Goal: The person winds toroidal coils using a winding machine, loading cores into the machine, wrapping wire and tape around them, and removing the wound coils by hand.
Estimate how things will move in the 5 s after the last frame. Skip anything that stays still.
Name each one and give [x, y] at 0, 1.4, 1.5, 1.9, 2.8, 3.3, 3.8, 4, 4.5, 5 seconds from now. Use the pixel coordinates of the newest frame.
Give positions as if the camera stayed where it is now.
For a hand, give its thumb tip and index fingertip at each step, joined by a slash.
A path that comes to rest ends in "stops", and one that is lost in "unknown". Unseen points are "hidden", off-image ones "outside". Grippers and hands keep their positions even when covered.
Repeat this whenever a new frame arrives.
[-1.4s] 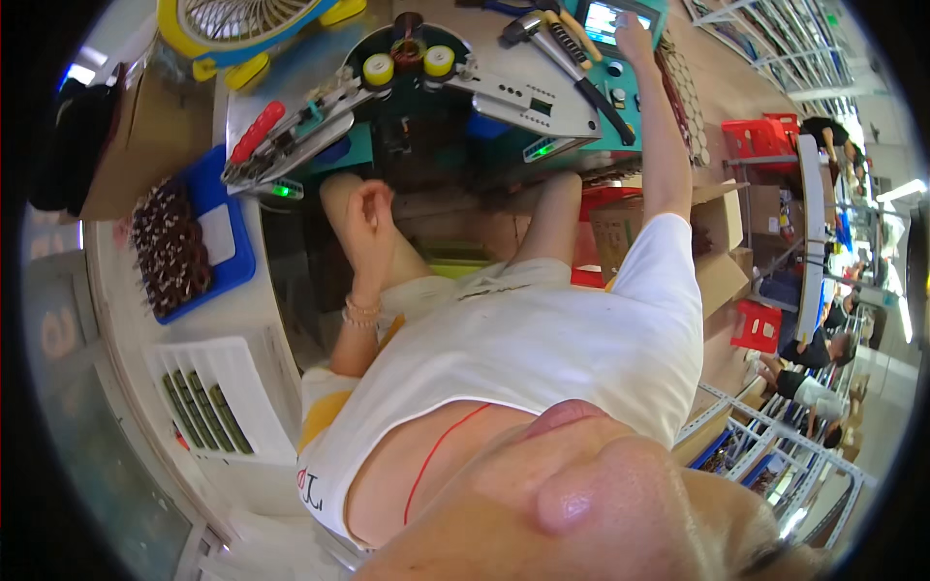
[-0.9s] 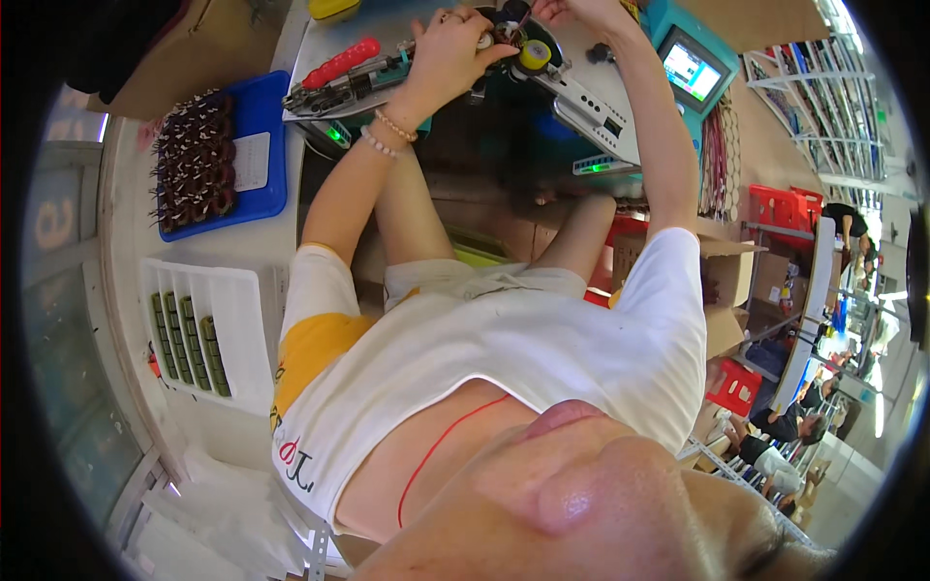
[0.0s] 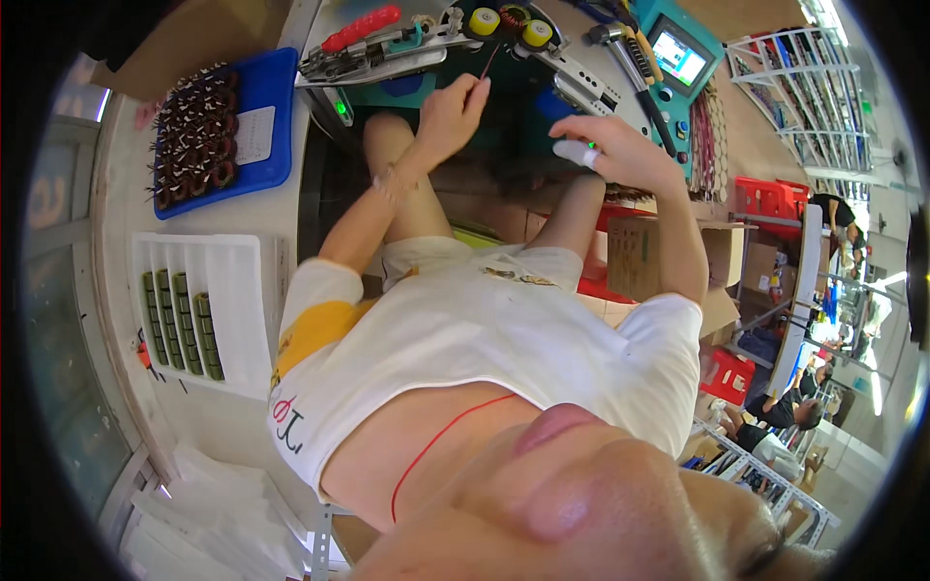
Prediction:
left hand: [486, 80]/[478, 86] [500, 60]/[488, 47] [500, 63]/[494, 56] outside [515, 27]/outside [511, 18]/[507, 0] [500, 28]/[495, 15] [500, 27]/[495, 15] [512, 22]/[506, 8] [516, 18]/[508, 6]
right hand: [566, 142]/[553, 123] [605, 127]/[584, 106] [607, 139]/[589, 120] [570, 48]/[553, 25] outside [497, 82]/[486, 58] [470, 58]/[468, 36] [468, 55]/[464, 34] [456, 63]/[467, 47] [480, 59]/[487, 37]

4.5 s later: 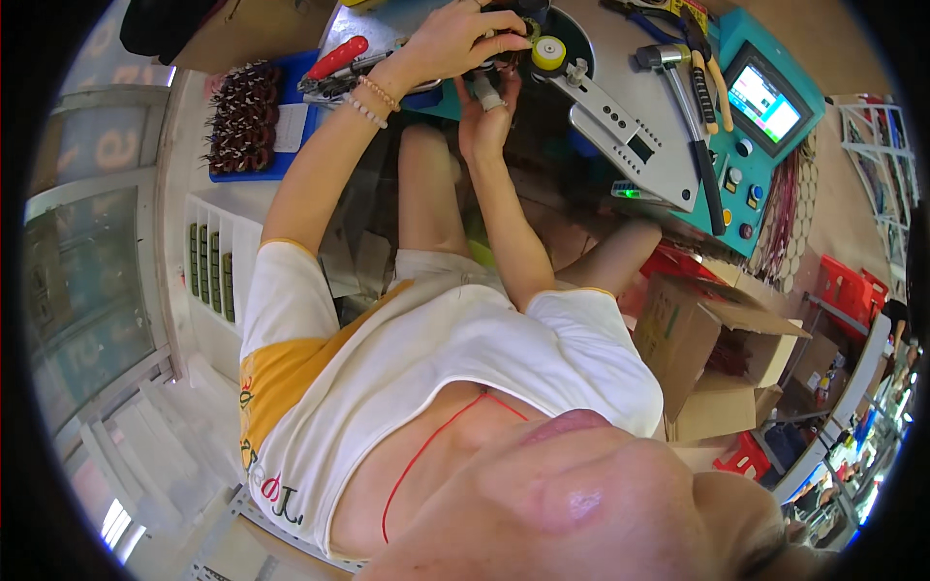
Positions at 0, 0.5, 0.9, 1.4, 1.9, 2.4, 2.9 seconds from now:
green toroidal core with copper winding: hidden hidden hidden [531, 24] [495, 54] [453, 95] [458, 103]
red-handled toggle clamp lever: [337, 57] [337, 57] [337, 57] [301, 59] [269, 63] [319, 67] [319, 67]
left hand: [526, 41]/[523, 23] [534, 35]/[531, 20] [535, 31]/[533, 18] [414, 17]/[396, 16] [245, 21]/[276, 37] [409, 60]/[467, 104] [440, 25]/[473, 87]
right hand: [486, 78]/[504, 60] [513, 77]/[530, 50] [530, 75]/[539, 53] [535, 59]/[529, 31] [547, 31]/outside [469, 133]/[445, 93] [477, 136]/[452, 113]

